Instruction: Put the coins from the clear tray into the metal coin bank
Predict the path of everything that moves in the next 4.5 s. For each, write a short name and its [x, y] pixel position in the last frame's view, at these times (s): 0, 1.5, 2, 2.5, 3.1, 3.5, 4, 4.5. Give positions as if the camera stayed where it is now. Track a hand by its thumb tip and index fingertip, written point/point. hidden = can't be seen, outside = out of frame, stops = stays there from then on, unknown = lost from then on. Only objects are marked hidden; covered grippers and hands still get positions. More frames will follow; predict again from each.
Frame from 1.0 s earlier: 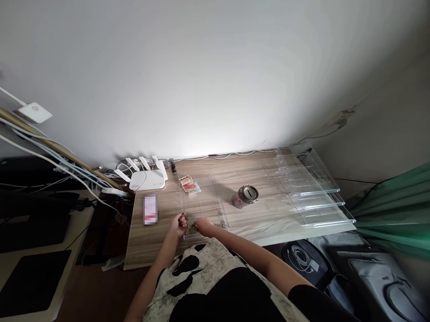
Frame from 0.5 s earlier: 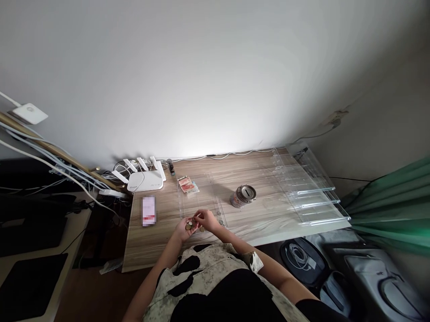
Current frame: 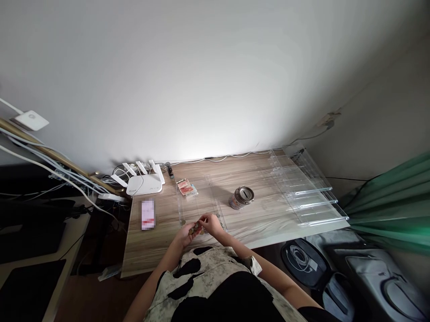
small metal coin: hidden [205, 222] [247, 194] hidden hidden hidden hidden hidden
small metal coin: hidden hidden hidden [201, 224] [247, 194] [246, 192] hidden hidden
small metal coin: hidden hidden hidden hidden hidden hidden [199, 222] [247, 191]
right hand: [200, 221]/[199, 223] [209, 219]/[206, 221] [250, 195]/[247, 193] [201, 225]/[199, 226] [249, 196]/[247, 195] [249, 194]/[246, 193] [202, 218]/[201, 221] [248, 193]/[247, 193]

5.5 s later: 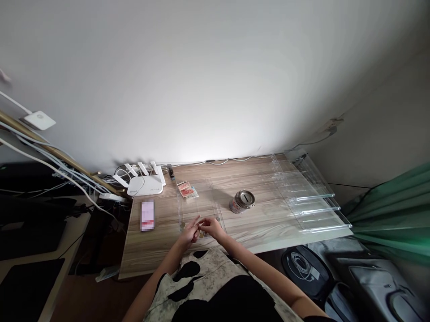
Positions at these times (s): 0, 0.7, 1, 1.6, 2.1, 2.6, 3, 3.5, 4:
small metal coin: [200, 224] [244, 197] hidden hidden hidden hidden hidden hidden hidden
small metal coin: hidden hidden [200, 220] [246, 196] hidden hidden hidden hidden hidden
small metal coin: hidden hidden hidden hidden hidden [220, 204] [248, 197] hidden hidden
small metal coin: hidden hidden hidden hidden hidden hidden hidden [199, 226] [221, 204]
left hand: [201, 221]/[201, 216] [196, 224]/[199, 219] [200, 226]/[201, 218] [197, 231]/[200, 223] [199, 224]/[201, 220] [197, 228]/[198, 220] [196, 228]/[195, 217] [186, 216]/[195, 215] [188, 217]/[195, 217]
right hand: [196, 227]/[196, 227] [245, 198]/[242, 194] [204, 221]/[201, 222] [249, 196]/[247, 197] [214, 214]/[212, 215] [221, 206]/[220, 205] [250, 199]/[247, 196] [207, 219]/[203, 217] [222, 206]/[222, 206]

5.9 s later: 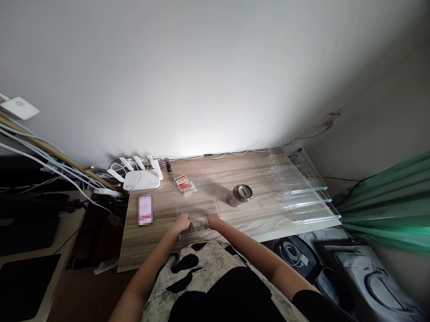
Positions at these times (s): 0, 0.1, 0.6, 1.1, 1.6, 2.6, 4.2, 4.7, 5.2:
handful of coins: hidden hidden hidden [188, 220] [173, 220] [174, 223] hidden [176, 225] [176, 225]
left hand: [191, 220]/[190, 221] [192, 221]/[191, 222] [194, 227]/[195, 227] [188, 214]/[191, 216] [173, 214]/[172, 217] [174, 215]/[173, 219] unknown

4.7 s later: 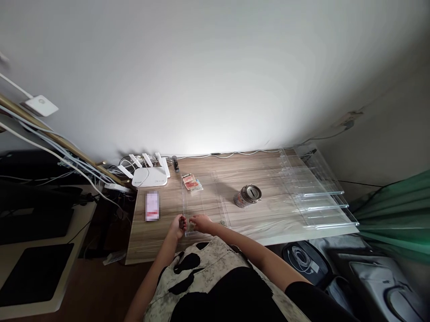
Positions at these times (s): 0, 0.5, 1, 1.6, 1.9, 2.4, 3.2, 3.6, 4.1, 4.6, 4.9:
handful of coins: [183, 224] [183, 223] [187, 224] [188, 225] [189, 224] [191, 225] [192, 226] [196, 229] [198, 230] stops
small metal coin: hidden hidden hidden hidden hidden hidden [207, 221] [254, 191] hidden hidden hidden
small metal coin: hidden hidden hidden hidden hidden hidden hidden hidden [204, 219] [256, 191] [253, 191]
left hand: [184, 214]/[183, 218] [184, 215]/[183, 219] [188, 215]/[188, 217] [190, 217]/[190, 221] [191, 217]/[191, 221] [192, 216]/[193, 220] [195, 219]/[196, 223] [201, 219]/[201, 220] [205, 218]/[203, 226] [204, 224]/[205, 220] [207, 222]/[204, 225]
right hand: [195, 228]/[192, 225] [199, 227]/[194, 224] [203, 225]/[201, 223] [207, 227]/[202, 222] [206, 228]/[203, 226] [202, 222]/[201, 222] [210, 226]/[209, 226] [254, 192]/[253, 192] [210, 213]/[208, 214] [259, 192]/[258, 192] [255, 193]/[254, 195]

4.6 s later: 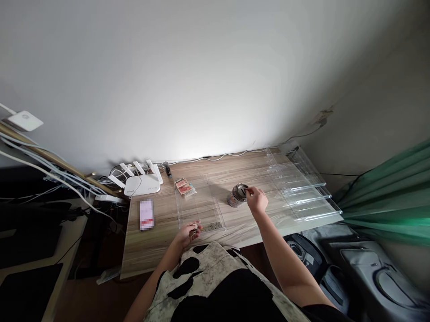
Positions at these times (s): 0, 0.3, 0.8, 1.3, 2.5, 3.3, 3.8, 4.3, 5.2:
small metal coin: hidden hidden [200, 221] [245, 191] hidden hidden hidden hidden hidden
small metal coin: hidden hidden hidden hidden [204, 217] [243, 191] hidden hidden hidden
small metal coin: hidden hidden hidden hidden hidden hidden [201, 217] [244, 190] hidden
left hand: [198, 226]/[199, 223] [201, 224]/[198, 227] [202, 223]/[199, 227] [199, 223]/[200, 222] [204, 217]/[202, 222] stops
right hand: [248, 191]/[247, 191] [245, 192]/[244, 194] [199, 223]/[197, 224] [249, 192]/[245, 191] [204, 218]/[202, 218] [246, 193]/[243, 191] [201, 217]/[200, 220] [247, 192]/[245, 191] [201, 222]/[198, 223]

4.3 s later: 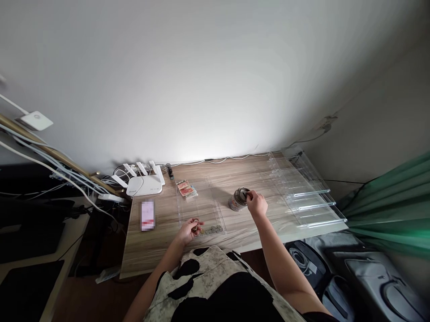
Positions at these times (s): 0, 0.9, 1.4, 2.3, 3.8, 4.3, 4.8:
small metal coin: hidden [202, 223] [246, 195] hidden hidden hidden hidden
small metal coin: hidden hidden hidden [201, 221] [245, 193] hidden hidden
small metal coin: hidden hidden hidden hidden hidden [202, 224] [248, 193]
right hand: [249, 196]/[247, 195] [202, 225]/[199, 226] [247, 197]/[246, 196] [205, 218]/[203, 218] [247, 196]/[245, 194] [204, 222]/[202, 223] [251, 194]/[249, 194]

